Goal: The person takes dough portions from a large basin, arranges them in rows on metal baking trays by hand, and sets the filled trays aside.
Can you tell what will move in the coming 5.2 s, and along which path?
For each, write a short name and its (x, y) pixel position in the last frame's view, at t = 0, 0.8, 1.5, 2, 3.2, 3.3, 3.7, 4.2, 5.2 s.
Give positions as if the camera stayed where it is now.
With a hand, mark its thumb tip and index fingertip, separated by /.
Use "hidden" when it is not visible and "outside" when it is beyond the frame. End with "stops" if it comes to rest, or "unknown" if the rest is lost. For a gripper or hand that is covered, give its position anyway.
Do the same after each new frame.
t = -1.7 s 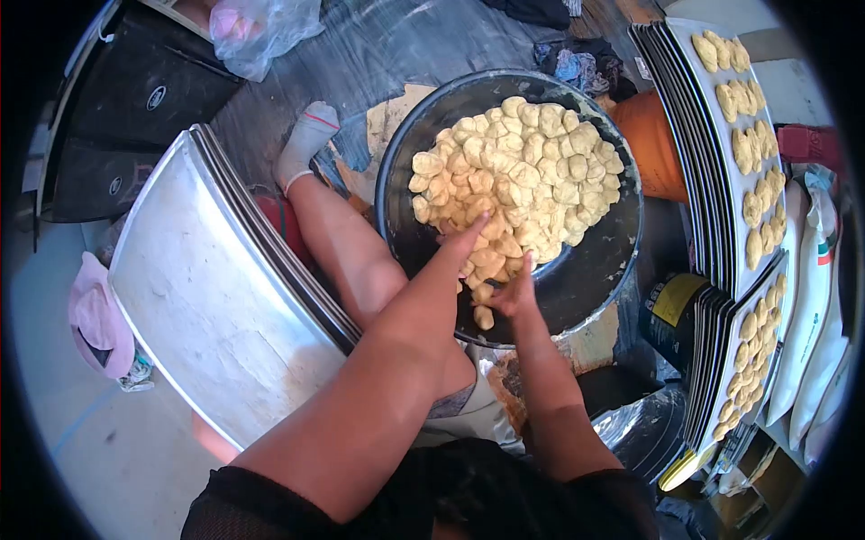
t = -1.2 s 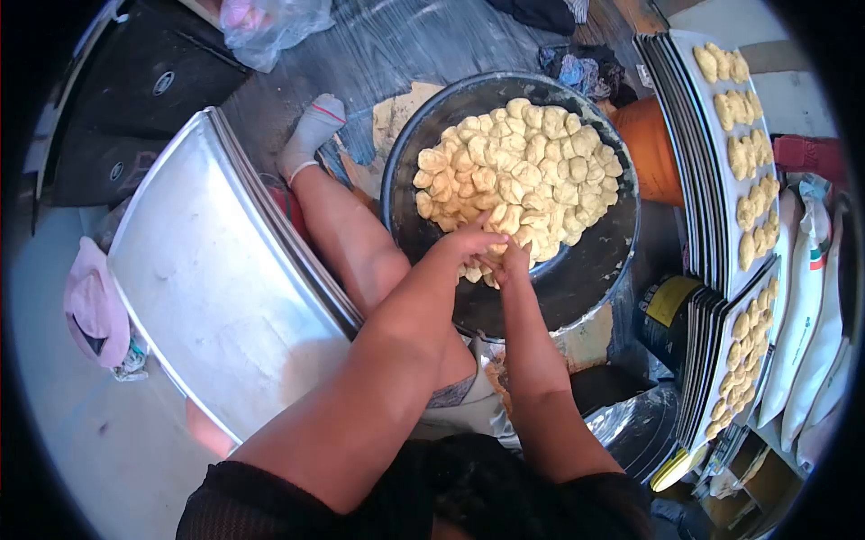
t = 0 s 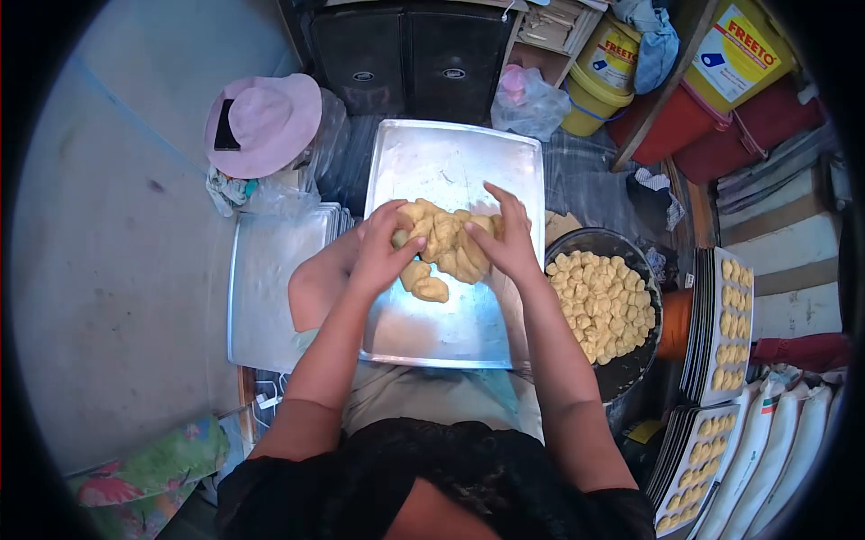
dough portion: hidden (431, 160) (466, 163) (477, 155) stops
dough portion: hidden hidden hidden (486, 202) (506, 158) stops
dough portion: hidden hidden hidden hidden (410, 220) (413, 219) (402, 186) stops
dough portion: hidden hidden hidden hidden (472, 231) (474, 227) (438, 186) (438, 186) (449, 189)
dough portion: hidden hidden hidden hidden (449, 240) (449, 240) (449, 240) (473, 191) (477, 190)
left hand: (422, 240)/(406, 220) (407, 152)/(407, 137) (441, 161)/(439, 142) (471, 170)/(476, 146) (411, 185)/(409, 160) (414, 226)/(417, 204) (402, 187)/(395, 171) (407, 191)/(401, 181) (446, 198)/(454, 179)
right hand: (466, 228)/(488, 185) (426, 152)/(423, 127) (473, 155)/(478, 141) (491, 204)/(482, 185) (476, 236)/(471, 217) (478, 231)/(471, 214) (443, 212)/(454, 198) (476, 183)/(480, 171) (513, 188)/(520, 172)

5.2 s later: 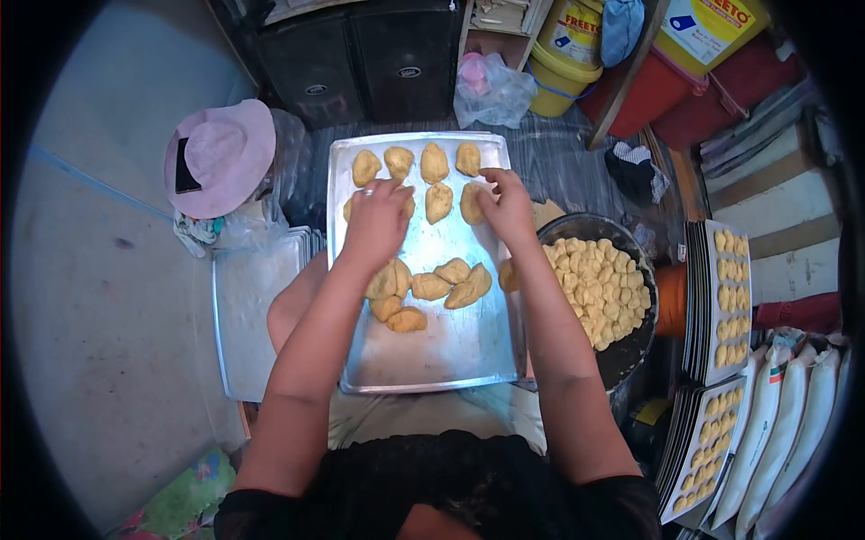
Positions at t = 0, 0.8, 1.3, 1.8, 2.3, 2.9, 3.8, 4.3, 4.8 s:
left hand: (405, 217)/(411, 194) (422, 174)/(423, 157) (394, 283)/(393, 251) (359, 260)/(344, 240) (387, 258)/(385, 237) (451, 272)/(456, 247) (360, 226)/(354, 201) (381, 223)/(374, 200) (405, 270)/(401, 245)
right hand: (478, 193)/(483, 174) (440, 225)/(440, 194) (460, 257)/(458, 222) (399, 260)/(408, 239) (442, 249)/(445, 234) (491, 298)/(476, 282) (480, 210)/(479, 188) (441, 212)/(448, 187) (450, 273)/(448, 239)

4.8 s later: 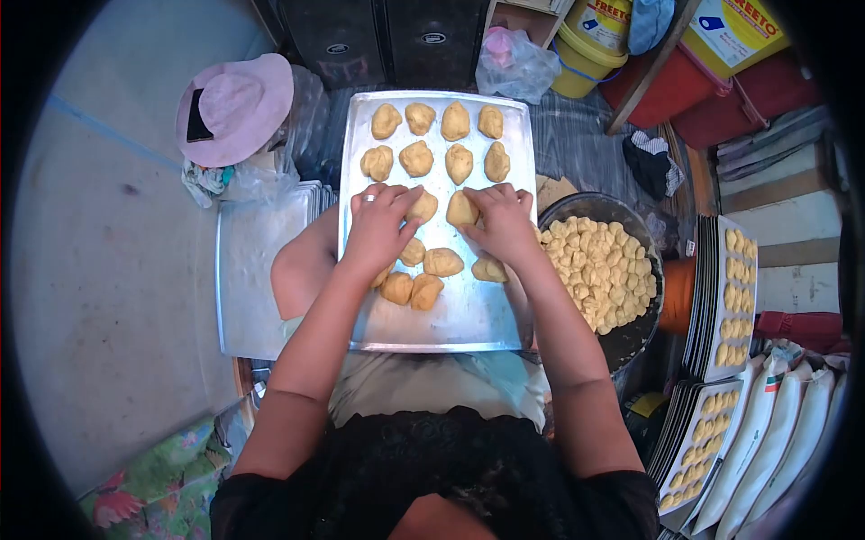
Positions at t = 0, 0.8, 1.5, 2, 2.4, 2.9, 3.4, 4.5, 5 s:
dough portion: (376, 275) (373, 285) (371, 268) (370, 255) stops
dough portion: (396, 288) (396, 288) (396, 288) (394, 296) (393, 303) (391, 311) (383, 311) stops
dough portion: (426, 290) (426, 290) (426, 290) (426, 290) (426, 290) (426, 321) (413, 313) stops
left hand: (419, 221)/(417, 196) (379, 287)/(371, 261) (407, 268)/(412, 252) (433, 300)/(431, 279) (457, 284)/(456, 259) (388, 330)/(381, 306) (370, 277)/(366, 254) (377, 167)/(361, 144) (377, 207)/(364, 180)
right hand: (464, 229)/(465, 195) (488, 299)/(496, 273) (450, 272)/(454, 262) (482, 282)/(481, 252) (512, 250)/(520, 223) (435, 339)/(419, 311) (432, 327)/(404, 313) (408, 172)/(410, 152) (427, 219)/(416, 199)

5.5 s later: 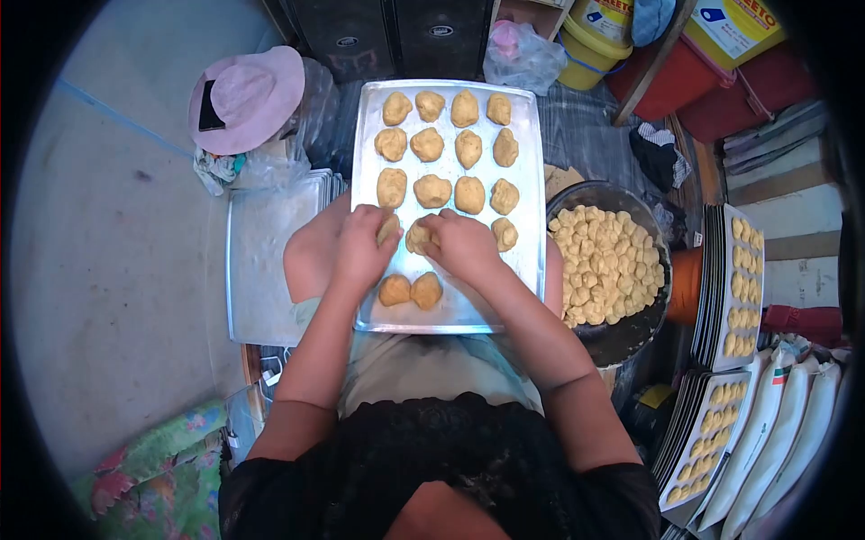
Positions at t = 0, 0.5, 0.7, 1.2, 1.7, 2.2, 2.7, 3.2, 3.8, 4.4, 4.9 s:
dough portion: hidden hidden hidden (463, 284) (472, 281) (473, 284) (464, 285) (466, 281) (462, 284) (443, 292) hidden
dough portion: hidden hidden hidden hidden (563, 326) (607, 276) (490, 283) (496, 285) (496, 287) hidden hidden
left hand: (397, 230)/(387, 205) (428, 253)/(424, 223) (458, 264)/(460, 238) (423, 310)/(424, 284) (468, 322)/(475, 292) (471, 316)/(478, 293) (448, 310)/(454, 288) (459, 306)/(470, 294) (428, 297)/(431, 276) (249, 313)/(229, 327) (278, 341)/(283, 345)
right hand: (429, 248)/(428, 226) (484, 259)/(491, 226) (497, 252)/(507, 227) (467, 299)/(467, 286) (558, 326)/(569, 325) (608, 280)/(618, 266) (489, 299)/(492, 267) (501, 306)/(491, 289) (509, 293)/(507, 272) (439, 300)/(440, 270) (421, 281)/(413, 264)

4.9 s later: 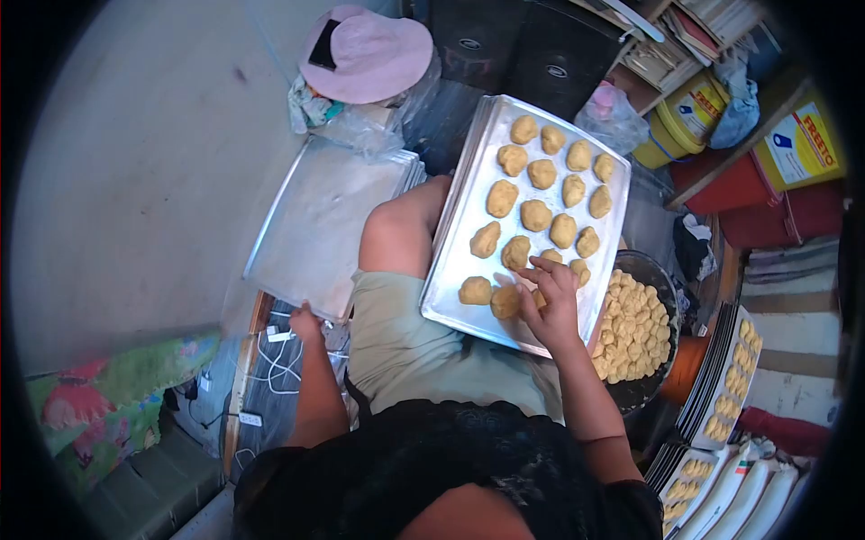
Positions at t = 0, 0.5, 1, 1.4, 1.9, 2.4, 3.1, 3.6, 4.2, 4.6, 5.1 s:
metal baking tray: (324, 227) (260, 180) (527, 196) (530, 231) (532, 230) (536, 230) (542, 180) stops
left hand: (305, 300)/(308, 307) (246, 294)/(226, 275) (358, 275)/(391, 254) (449, 280)/(445, 277) (452, 282)/(442, 244) (453, 287)/(441, 245) (594, 277)/(606, 237) (619, 291)/(621, 274) (610, 307)/(611, 288) (608, 307)/(602, 290) (605, 308)/(599, 291)
right hand: (522, 290)/(522, 273) (516, 295)/(515, 273) (616, 272)/(603, 252) (602, 283)/(610, 269) (601, 279)/(622, 263) (689, 238)/(726, 219) (647, 287)/(665, 280) (586, 325)/(610, 316) (580, 338)/(587, 325) (571, 329)/(587, 336) (593, 331)/(591, 340)

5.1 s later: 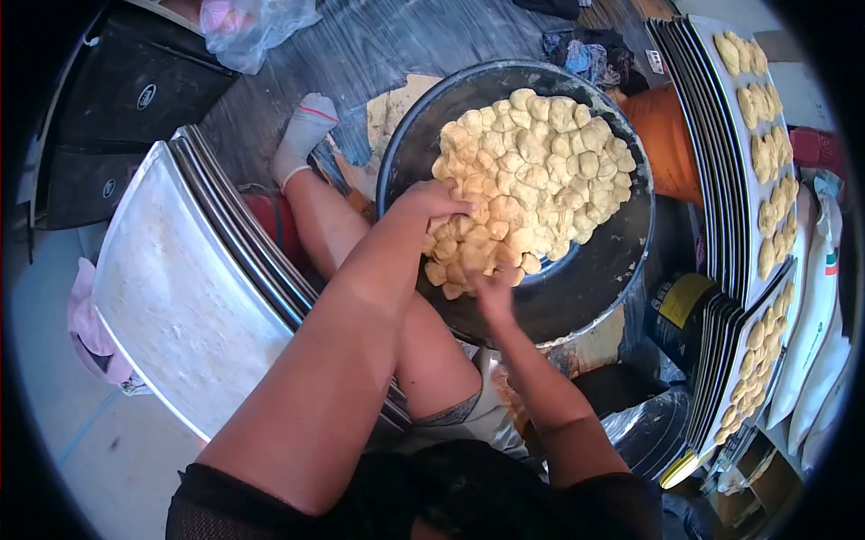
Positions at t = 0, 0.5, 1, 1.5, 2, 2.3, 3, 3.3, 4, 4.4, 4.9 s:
metal baking tray: (182, 290) (182, 290) (182, 290) (182, 290) (182, 290) (182, 290) (218, 365) (208, 370) (198, 318) (204, 323) (206, 315)
stack of metal baking trays: (243, 229) (243, 229) (243, 229) (243, 229) (258, 214) (269, 203) (299, 175) (289, 177) (252, 158) (205, 184) hidden
clump of dough portions: (466, 246) (461, 237) (467, 251) (476, 248) (199, 484) (198, 446) (210, 403) (201, 406) (205, 348) (208, 345) (200, 333)
left hand: (469, 199)/(447, 178) (479, 194)/(453, 173) (448, 273)/(456, 216) (465, 258)/(488, 194) (223, 514)/(164, 440) (200, 452)/(149, 429) (179, 358)/(198, 328) (172, 369)/(194, 335) (171, 334)/(192, 327) (150, 393)/(155, 347) (165, 378)/(165, 339)
right hand: (468, 266)/(492, 252) (444, 248)/(482, 211) (442, 280)/(474, 240) (489, 257)/(502, 228) (235, 475)/(177, 463) (204, 425)/(171, 392) unknown

